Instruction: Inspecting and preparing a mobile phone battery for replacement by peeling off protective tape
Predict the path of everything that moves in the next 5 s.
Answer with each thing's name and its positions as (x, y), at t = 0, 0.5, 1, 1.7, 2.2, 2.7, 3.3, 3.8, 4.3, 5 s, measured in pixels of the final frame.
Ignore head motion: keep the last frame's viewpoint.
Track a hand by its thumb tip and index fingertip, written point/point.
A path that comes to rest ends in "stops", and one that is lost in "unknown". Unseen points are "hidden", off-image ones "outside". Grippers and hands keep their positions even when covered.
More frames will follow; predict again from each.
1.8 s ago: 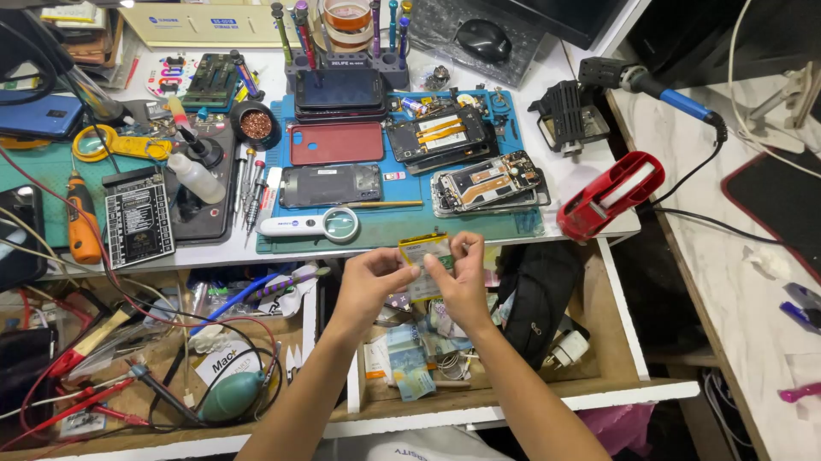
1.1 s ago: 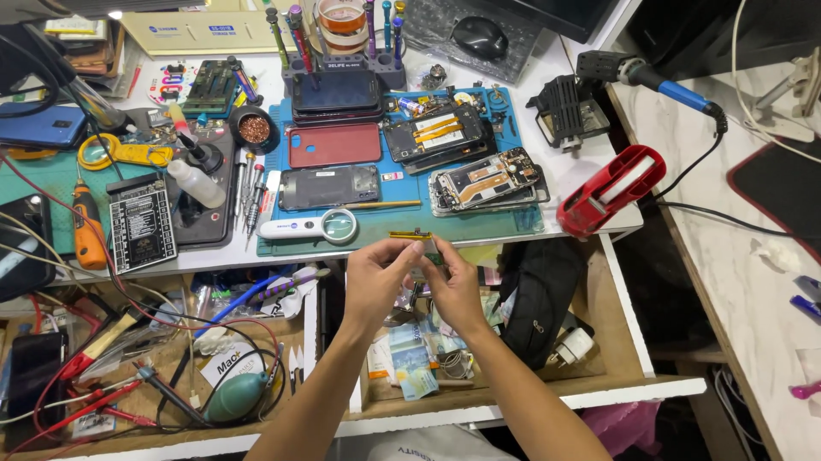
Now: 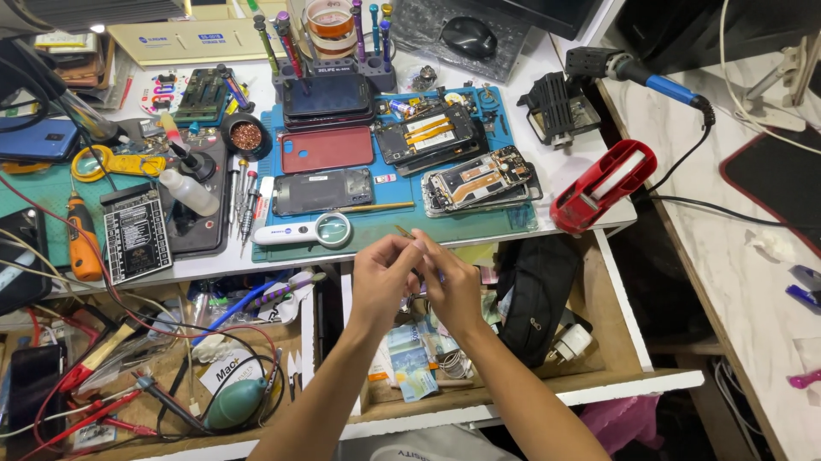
silver phone battery with yellow edges: (414, 250) (419, 248) (417, 252) (410, 244) (408, 246) (402, 252) (423, 254) (439, 252) (414, 268) (395, 282)
left hand: (424, 242)/(426, 254) (421, 257)/(426, 265) (418, 240)/(419, 252) (417, 247)/(420, 257) (422, 248)/(421, 264) (419, 253)/(410, 286) (408, 285)/(398, 268) (444, 290)/(445, 290) (386, 266)/(397, 265) (378, 281)/(383, 281)
right hand: (423, 258)/(415, 236) (423, 259)/(421, 232) (425, 260)/(416, 233) (424, 263)/(417, 233) (417, 264)/(413, 238) (419, 267)/(411, 241) (424, 251)/(431, 225) (428, 263)/(415, 227) (400, 294)/(410, 229) (388, 297)/(393, 243)

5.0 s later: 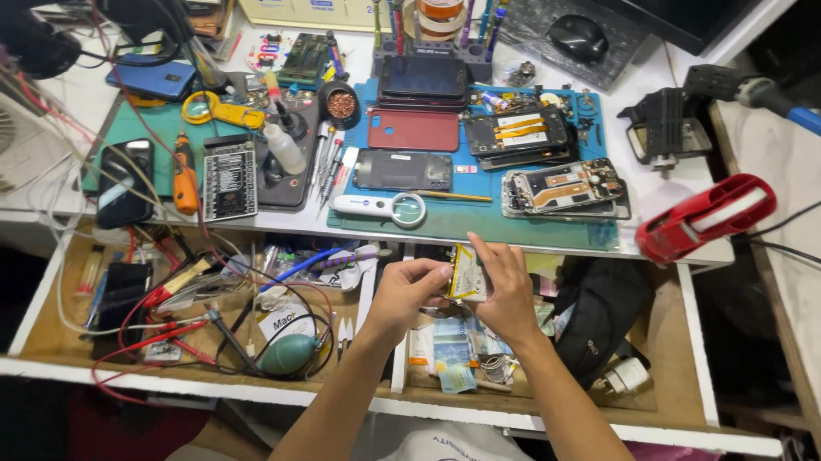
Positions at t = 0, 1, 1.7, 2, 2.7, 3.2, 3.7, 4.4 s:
silver phone battery with yellow edges: (467, 274) (482, 271) (502, 257) stops
left hand: (452, 268)/(455, 270) (462, 267)/(464, 266) (470, 250)/(476, 240) (464, 247)/(471, 241) (462, 243)/(463, 241) (460, 246)/(463, 242) (460, 246)/(465, 243) (462, 257)/(469, 250)
right hand: (454, 287)/(472, 235) (457, 286)/(486, 232) (514, 251)/(511, 244) (507, 256)/(507, 247) (504, 258)/(505, 247) (499, 260)/(501, 248) (504, 257)/(503, 248) (513, 247)/(510, 240)

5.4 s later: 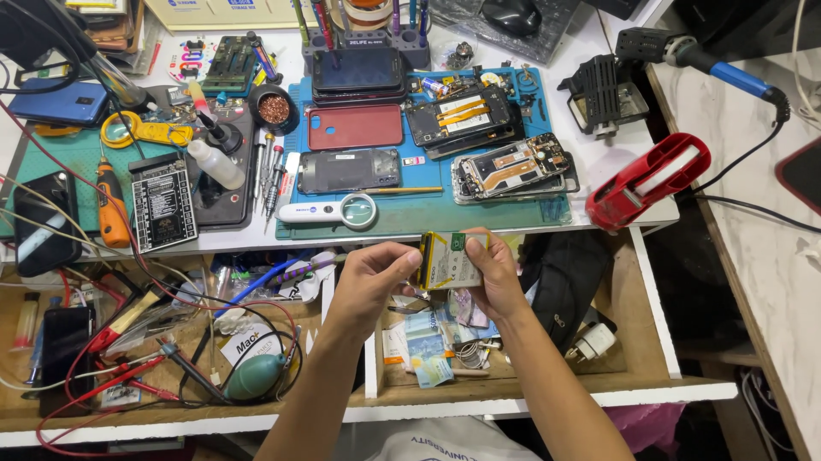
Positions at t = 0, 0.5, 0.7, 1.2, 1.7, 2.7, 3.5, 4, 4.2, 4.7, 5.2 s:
silver phone battery with yellow edges: (453, 260) (455, 262) (456, 262) (456, 262) (454, 258) (458, 256) (453, 262) (454, 261) (434, 258) (431, 261) (435, 284)
left hand: (423, 254)/(428, 255) (422, 268)/(427, 267) (425, 268)/(428, 269) (427, 276)/(433, 283) (422, 273)/(429, 281) (422, 271)/(423, 264) (411, 278)/(411, 276) (429, 279)/(430, 277) (411, 262)/(413, 268) (391, 247)/(393, 241) (404, 255)/(409, 255)
right hand: (467, 240)/(459, 238) (469, 240)/(458, 241) (471, 240)/(460, 242) (472, 238)/(461, 243) (468, 235)/(460, 241) (480, 240)/(473, 236) (475, 250)/(469, 246) (469, 241)/(457, 240) (452, 244)/(466, 198) (436, 261)/(412, 280) (440, 284)/(423, 311)

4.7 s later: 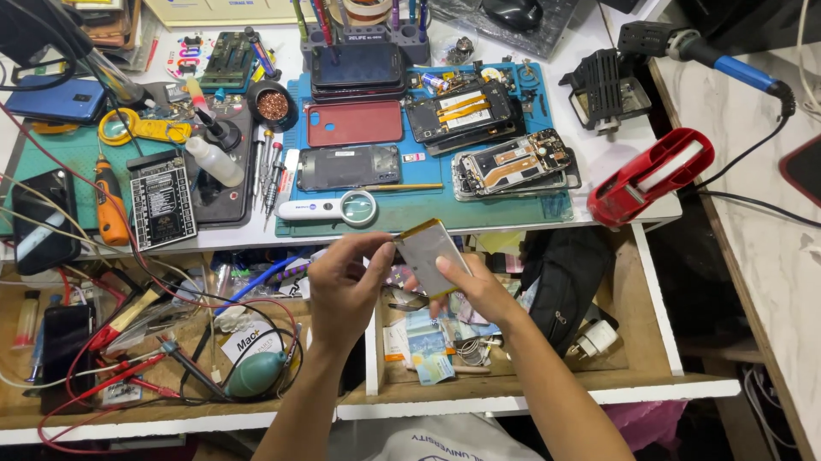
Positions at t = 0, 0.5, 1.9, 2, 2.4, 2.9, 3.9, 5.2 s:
silver phone battery with yellow edges: (434, 257) (437, 281) (431, 273) (435, 271) (437, 255) (438, 259) (423, 279) (422, 274)
left hand: (392, 244)/(395, 238) (406, 252)/(411, 252) (404, 251)/(407, 249) (408, 251)/(413, 251) (391, 254)/(409, 257) (412, 254)/(413, 258) (408, 272)/(411, 278) (400, 265)/(404, 270)
right hand: (438, 257)/(413, 276) (442, 280)/(425, 307) (451, 263)/(409, 293) (465, 263)/(414, 271) (432, 297)/(437, 227) (435, 274)/(439, 228) (424, 289)/(422, 282) (425, 287)/(427, 285)

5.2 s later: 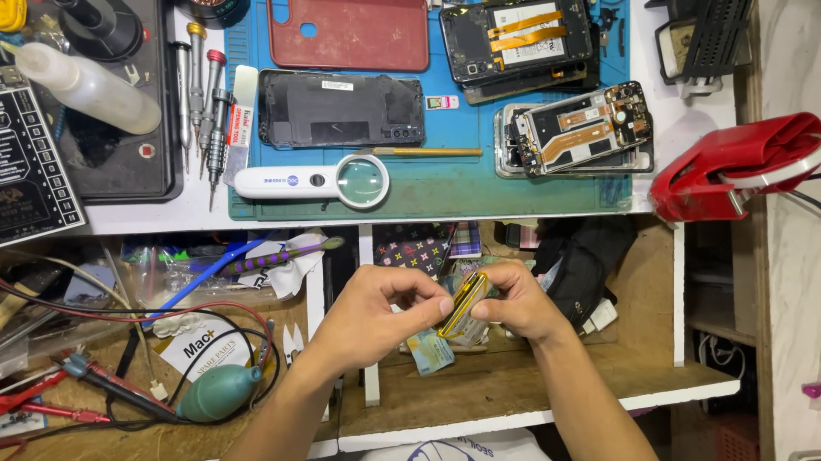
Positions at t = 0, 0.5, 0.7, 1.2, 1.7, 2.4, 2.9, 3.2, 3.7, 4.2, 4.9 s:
silver phone battery with yellow edges: (467, 306) (465, 304) (470, 306) (505, 263) (537, 247) (556, 279) (536, 291) (532, 262) (521, 280) (523, 292) (497, 285)
thin gold craft knife: (423, 151) (423, 151) (423, 151) (423, 151) (423, 151) (441, 153) (366, 195) (370, 194) (375, 191) (453, 170) (439, 176)
left hand: (447, 304)/(450, 309) (446, 307)/(450, 311) (446, 299)/(451, 302) (371, 250)/(399, 222) (222, 248)/(255, 249) (435, 153)/(440, 153) (400, 211)/(406, 216) (429, 217)/(415, 220) (419, 214)/(424, 201) (447, 183)/(460, 179) (477, 247)/(474, 260)
right hand: (465, 316)/(461, 305) (465, 311)/(461, 299) (464, 306)/(460, 291) (513, 246)/(506, 236) (554, 229)/(545, 220) (612, 255)/(556, 237) (588, 264)/(521, 253) (590, 233)/(528, 219) (574, 254)/(517, 231) (570, 258)/(509, 250) (519, 243)/(466, 255)

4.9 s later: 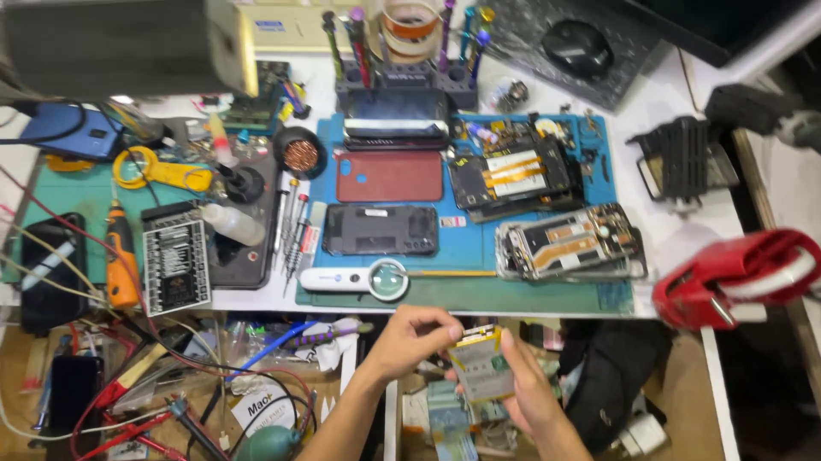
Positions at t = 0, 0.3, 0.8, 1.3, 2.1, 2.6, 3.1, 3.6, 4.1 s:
silver phone battery with yellow edges: (482, 365) (485, 360) (486, 371) (492, 375) (484, 377) (493, 382) outside outside outside
black soldering iron power cord: outside outside outside outside outside outside outside (805, 447) outside
left hand: (462, 330)/(462, 341) (457, 327)/(458, 334) (120, 89)/outside unknown
right hand: (503, 331)/(463, 339) (506, 326)/(465, 333) (510, 341)/(459, 346) (513, 347)/(482, 347) outside outside outside (815, 460)/(767, 410) outside

